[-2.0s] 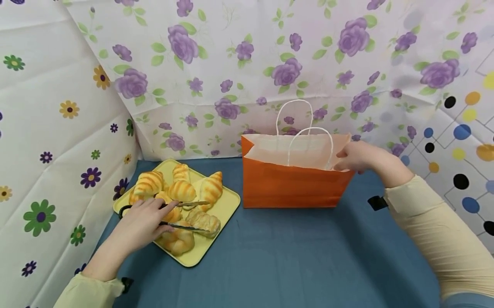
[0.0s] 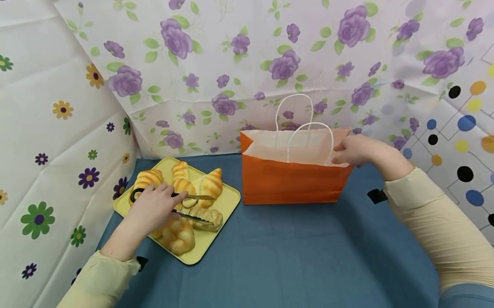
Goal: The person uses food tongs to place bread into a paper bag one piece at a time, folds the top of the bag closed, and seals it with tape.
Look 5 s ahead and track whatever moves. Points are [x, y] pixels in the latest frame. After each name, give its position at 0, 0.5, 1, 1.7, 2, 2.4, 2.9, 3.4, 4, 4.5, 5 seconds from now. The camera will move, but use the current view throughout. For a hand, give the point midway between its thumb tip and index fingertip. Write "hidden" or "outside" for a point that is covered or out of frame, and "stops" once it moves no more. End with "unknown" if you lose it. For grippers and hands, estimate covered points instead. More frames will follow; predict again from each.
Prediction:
metal food tongs: [181, 206] [182, 213] [184, 215] [186, 214] [187, 215] [187, 214] [184, 212] [181, 204] [185, 181] [177, 159] [209, 143]
pale oblong twisted bread: [205, 218] [205, 218] [205, 218] [205, 218] [205, 218] [205, 218] [205, 216] [210, 207] [213, 174] [209, 143] [248, 131]
left hand: [185, 206] [181, 215] [182, 218] [184, 217] [185, 217] [185, 216] [185, 212] [186, 206] [186, 182] [178, 160] [213, 146]

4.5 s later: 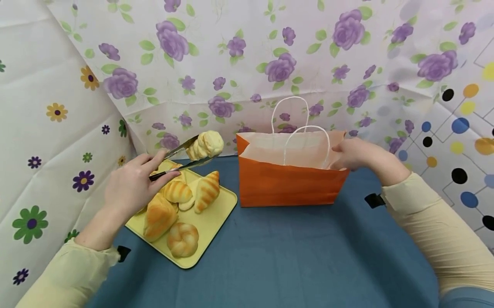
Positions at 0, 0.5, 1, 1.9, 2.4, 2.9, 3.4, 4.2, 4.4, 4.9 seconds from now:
metal food tongs: [173, 162] [205, 146] [249, 144] [250, 138] [239, 140] [273, 156] [279, 165] [276, 164] [273, 161] [263, 161]
pale oblong twisted bread: [205, 145] [244, 133] [278, 140] [279, 133] [270, 133] [291, 158] [294, 171] hidden hidden hidden
left hand: [174, 163] [208, 148] [246, 146] [248, 142] [240, 143] [264, 163] [269, 171] [266, 164] [264, 165] [254, 164]
right hand: [326, 158] [327, 161] [327, 163] [331, 161] [329, 162] [329, 163] [332, 164] [333, 162] [334, 163] [341, 167]

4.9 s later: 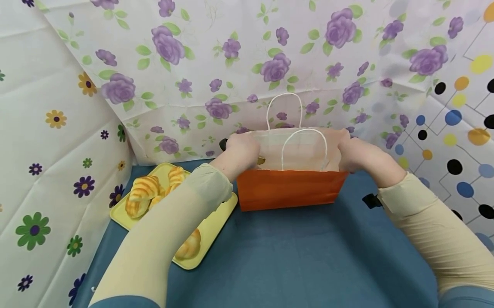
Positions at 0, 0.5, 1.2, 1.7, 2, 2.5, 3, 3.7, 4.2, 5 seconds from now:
metal food tongs: [261, 160] [261, 156] [245, 143] [194, 161] [173, 188] [157, 231] [156, 244] [154, 247] [160, 247] [163, 248]
left hand: [252, 164] [253, 162] [240, 147] [195, 161] [171, 189] [157, 230] [155, 242] [153, 246] [159, 247] [161, 249]
right hand: [339, 163] [333, 152] [328, 153] [329, 152] [328, 152] stops

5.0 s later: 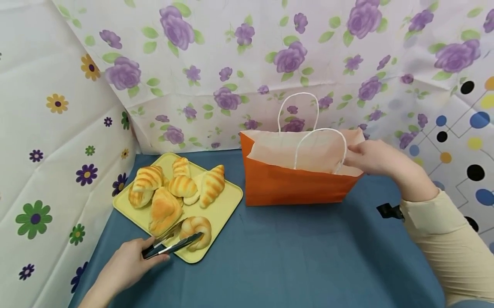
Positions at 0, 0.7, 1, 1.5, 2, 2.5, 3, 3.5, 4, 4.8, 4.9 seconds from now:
metal food tongs: [167, 241] [170, 225] [173, 206] [189, 172] [207, 158] [220, 151] [224, 153] [232, 144] [247, 139] [258, 145] [260, 143]
round knotted bun: [195, 233] [202, 209] [206, 188] [219, 153] [238, 137] [252, 133] [255, 135] [266, 127] [284, 127] [292, 140] [295, 139]
left hand: [164, 242] [168, 227] [172, 209] [184, 179] [201, 163] [213, 158] [217, 159] [225, 150] [240, 144] [251, 147] [253, 147]

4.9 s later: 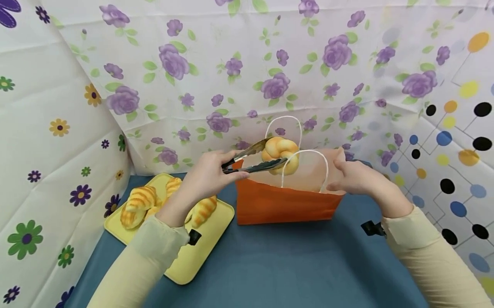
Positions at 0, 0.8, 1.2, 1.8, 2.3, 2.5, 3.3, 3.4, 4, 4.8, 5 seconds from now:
metal food tongs: [249, 160] [273, 165] [275, 171] [294, 176] [296, 181] [297, 182] [298, 178] [299, 178] [285, 165] [256, 164] [244, 166]
round knotted bun: [280, 156] [301, 170] [298, 180] [309, 185] [309, 188] stops
left hand: [243, 163] [267, 167] [271, 178] [292, 175] [289, 186] [291, 188] [288, 186] [288, 185] [280, 169] [254, 167] [241, 168]

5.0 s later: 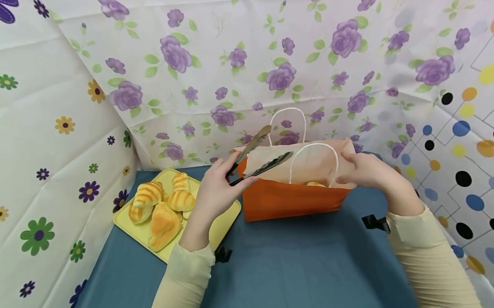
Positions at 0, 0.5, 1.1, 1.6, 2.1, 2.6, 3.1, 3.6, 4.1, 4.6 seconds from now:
metal food tongs: [249, 162] [214, 183] [186, 209] [193, 214] [194, 215] [193, 213] stops
left hand: [246, 164] [214, 184] [185, 210] [192, 215] [193, 213] [193, 211] stops

